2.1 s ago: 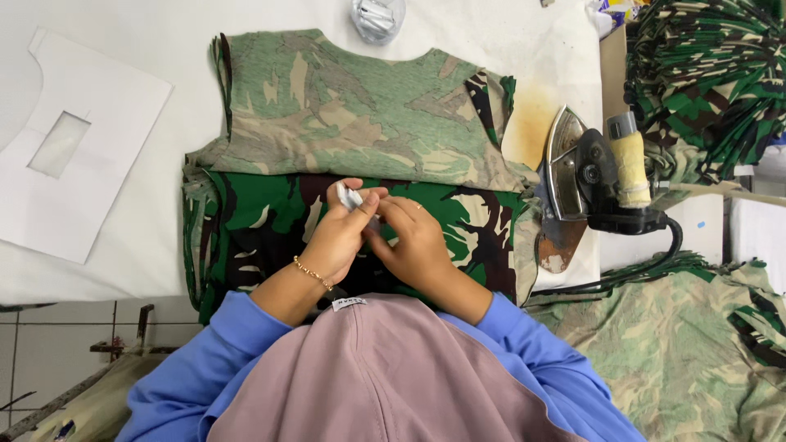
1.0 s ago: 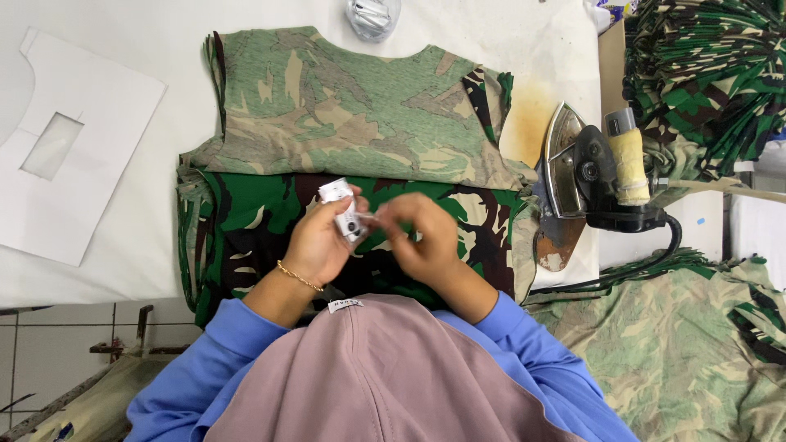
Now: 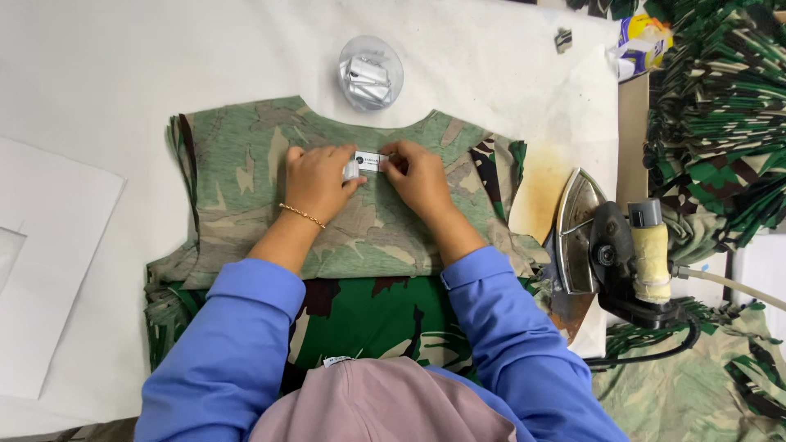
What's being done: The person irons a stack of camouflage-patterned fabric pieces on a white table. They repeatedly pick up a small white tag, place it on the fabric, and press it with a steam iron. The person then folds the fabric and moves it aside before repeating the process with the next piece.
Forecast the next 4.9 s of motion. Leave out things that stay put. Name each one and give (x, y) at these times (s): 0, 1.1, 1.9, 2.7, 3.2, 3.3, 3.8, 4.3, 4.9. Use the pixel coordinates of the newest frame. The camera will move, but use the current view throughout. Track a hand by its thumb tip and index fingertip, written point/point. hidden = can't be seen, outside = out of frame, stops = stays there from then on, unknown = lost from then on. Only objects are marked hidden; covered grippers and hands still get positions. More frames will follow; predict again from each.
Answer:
steam iron: (610, 248) (610, 248) (601, 243) (434, 188) (597, 252) (591, 268) (603, 258) stops
stack of white tags: (350, 171) (344, 172) (283, 228) (272, 225) (281, 223) (282, 237) (318, 424) outside outside
camouflage fabric piece: (366, 322) (366, 322) (366, 322) (366, 322) (366, 322) (366, 322) (358, 319) (351, 304) (352, 321)
left hand: (359, 183)/(354, 151) (347, 181)/(350, 150) (284, 238)/(288, 214) (271, 233)/(271, 215) (276, 234)/(278, 214) (282, 247)/(286, 228) (332, 439)/(326, 410) outside/(308, 425) outside/(188, 424)
right hand: (384, 165)/(384, 154) (386, 198)/(391, 160) (618, 224)/(635, 236) (404, 164)/(437, 149) (606, 230)/(628, 233) (598, 251)/(640, 231) (391, 405)/(400, 399) (378, 415)/(387, 391) (515, 415)/(507, 401)

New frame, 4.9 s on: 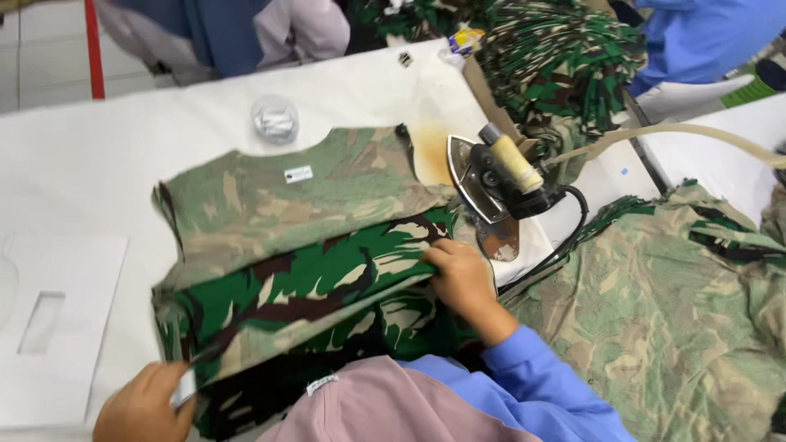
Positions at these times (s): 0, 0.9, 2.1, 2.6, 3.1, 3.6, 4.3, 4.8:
stack of white tags: (183, 389) (150, 272) (179, 195) (269, 180) (228, 163) (268, 188) (269, 193) (292, 263)
camouflage fabric piece: (325, 301) (305, 254) (295, 205) (299, 207) (286, 212) (294, 205) (297, 203) (284, 198)
left hand: (192, 397)/(190, 367) (177, 272)/(182, 255) (178, 198)/(175, 172) (262, 191)/(265, 173) (225, 172)/(227, 164) (263, 194)/(266, 170) (266, 203)/(266, 176) (285, 250)/(306, 233)
right hand: (437, 276)/(421, 263) (406, 195)/(396, 181) (387, 165)/(379, 144) (308, 164)/(297, 150) (307, 162)/(296, 149) (305, 173)/(294, 164) (324, 163)/(314, 149) (296, 241)/(288, 225)

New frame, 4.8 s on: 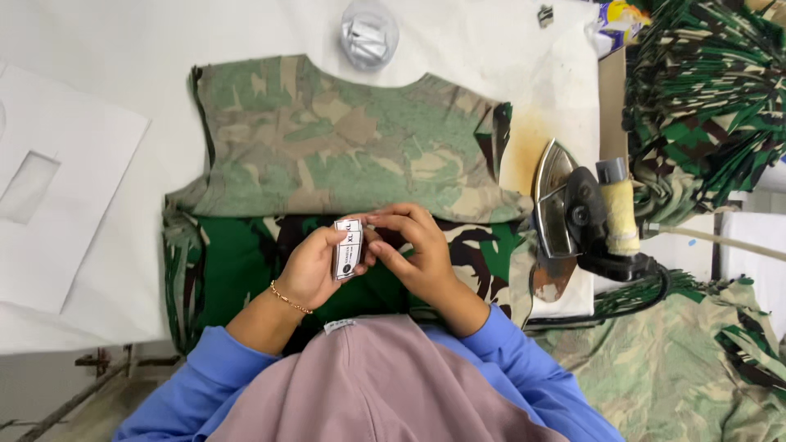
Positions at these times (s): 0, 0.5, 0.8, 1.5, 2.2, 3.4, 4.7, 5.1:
stack of white tags: (348, 248) (349, 275) (348, 259) (352, 118) (349, 116) (211, 203) (187, 259) (290, 227)
white size tag: hidden hidden (352, 290) (374, 114) stops
left hand: (347, 233)/(374, 216) (349, 255)/(378, 228) (341, 228)/(374, 221) (362, 131)/(357, 103) (354, 127)/(354, 103) (234, 201)/(234, 182) (212, 246)/(212, 233) (310, 226)/(314, 211)
right hand: (372, 244)/(370, 219) (352, 282)/(359, 261) (362, 285)/(359, 288) (383, 118)/(383, 101) (376, 126)/(375, 102) (585, 177)/(604, 173) (599, 164)/(615, 170) (536, 126)/(536, 118)

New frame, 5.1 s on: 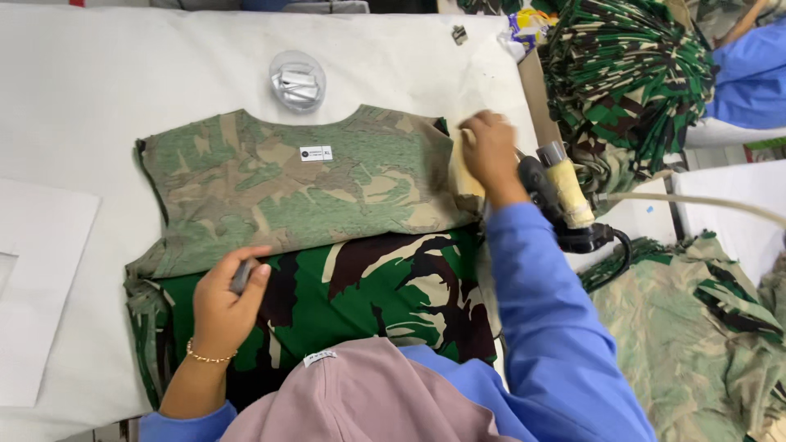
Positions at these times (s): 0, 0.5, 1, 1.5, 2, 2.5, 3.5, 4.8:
stack of white tags: (243, 275) (180, 317) (230, 313) (218, 361) outside (185, 430) (192, 423) outside
camouflage fabric piece: (332, 297) (332, 297) (332, 297) (312, 306) (309, 315) (317, 308) (313, 314) (305, 330)
left hand: (263, 270)/(265, 255) (203, 304)/(203, 292) (238, 312)/(246, 292) (237, 359)/(236, 351) (177, 423)/(164, 431) (199, 415)/(198, 399) (218, 407)/(209, 401) outside/(151, 441)
right hand: (465, 135)/(463, 129) (426, 144)/(421, 127) (376, 215)/(363, 203) (322, 369)/(330, 357) (328, 311)/(329, 312) (312, 334)/(310, 332) (260, 388)/(260, 387) (397, 356)/(382, 337)

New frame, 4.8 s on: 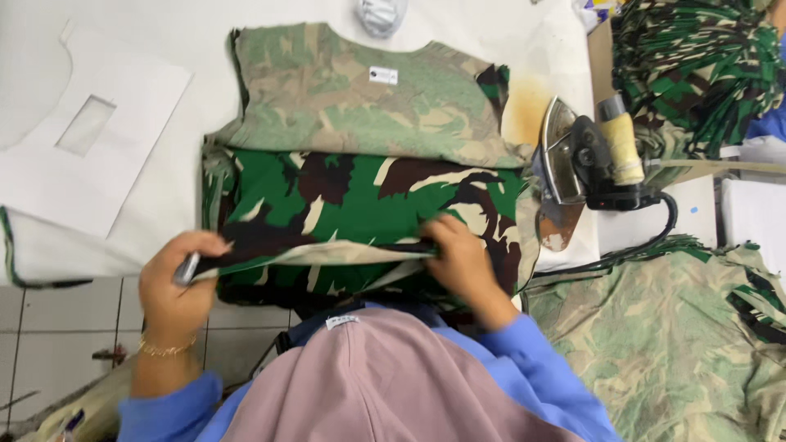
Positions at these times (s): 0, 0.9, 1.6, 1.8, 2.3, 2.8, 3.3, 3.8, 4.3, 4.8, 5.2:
stack of white tags: (187, 268) (234, 52) (262, 58) (249, 46) (303, 100) (370, 167) (369, 182) (337, 85) (359, 69) (359, 72) (267, 45)
white size tag: hidden hidden hidden hidden hidden hidden (379, 177) (388, 89) (380, 75) stops
camouflage fabric piece: (356, 215) (373, 114) (371, 105) stops
left hand: (216, 264)/(224, 251) (261, 68)/(268, 46) (267, 68)/(272, 40) (240, 50)/(246, 18) (293, 125)/(287, 87) (376, 152)/(392, 127) (373, 165)/(393, 139) (360, 97)/(352, 85) (369, 78)/(367, 59) (367, 82)/(366, 65) (291, 53)/(284, 29)
right hand: (434, 259)/(424, 237) (497, 97)/(493, 69) (475, 89)/(467, 56) (470, 85)/(467, 61) (464, 110)/(474, 74) (377, 163)/(380, 137) (382, 168)/(385, 160) (405, 85)/(406, 85) (388, 81)/(390, 61) (389, 82)/(390, 64) (559, 78)/(579, 41)

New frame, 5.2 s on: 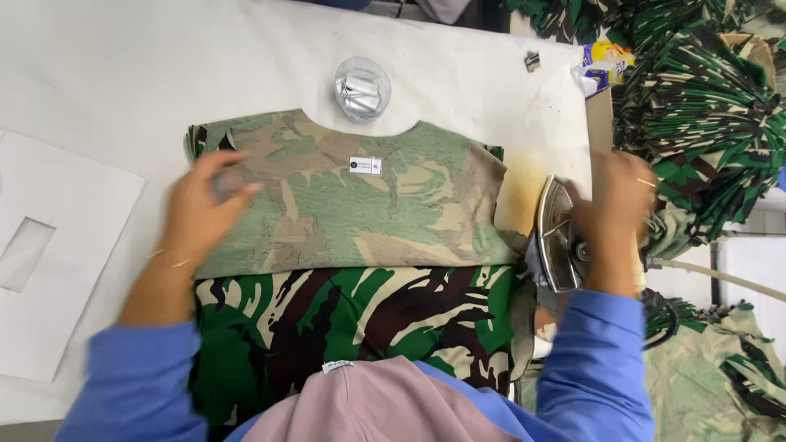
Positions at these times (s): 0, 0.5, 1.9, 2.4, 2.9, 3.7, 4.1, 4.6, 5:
steam iron: (583, 246) (485, 195) (589, 256) stops
stack of white tags: (227, 182) (140, 297) (314, 397) (292, 428) outside (237, 253) (203, 174) (223, 183) (238, 189)
camouflage fabric piece: (356, 316) (356, 316) (356, 300) (354, 297) (347, 305) (356, 249) (345, 187) (342, 196) (343, 195)
left hand: (257, 188)/(247, 158) (174, 284)/(175, 267) (331, 393)/(333, 391) (322, 419)/(310, 406) outside (264, 271)/(267, 238) (224, 186)/(219, 141) (224, 207)/(230, 162) (245, 207)/(243, 177)
right hand: (562, 189)/(585, 153) (477, 191)/(502, 175) (379, 398)/(386, 380) (408, 342)/(422, 306) (469, 369)/(461, 355) (484, 274)/(479, 260) (477, 174)/(483, 146) (468, 193)/(472, 162) (456, 201)/(451, 181)

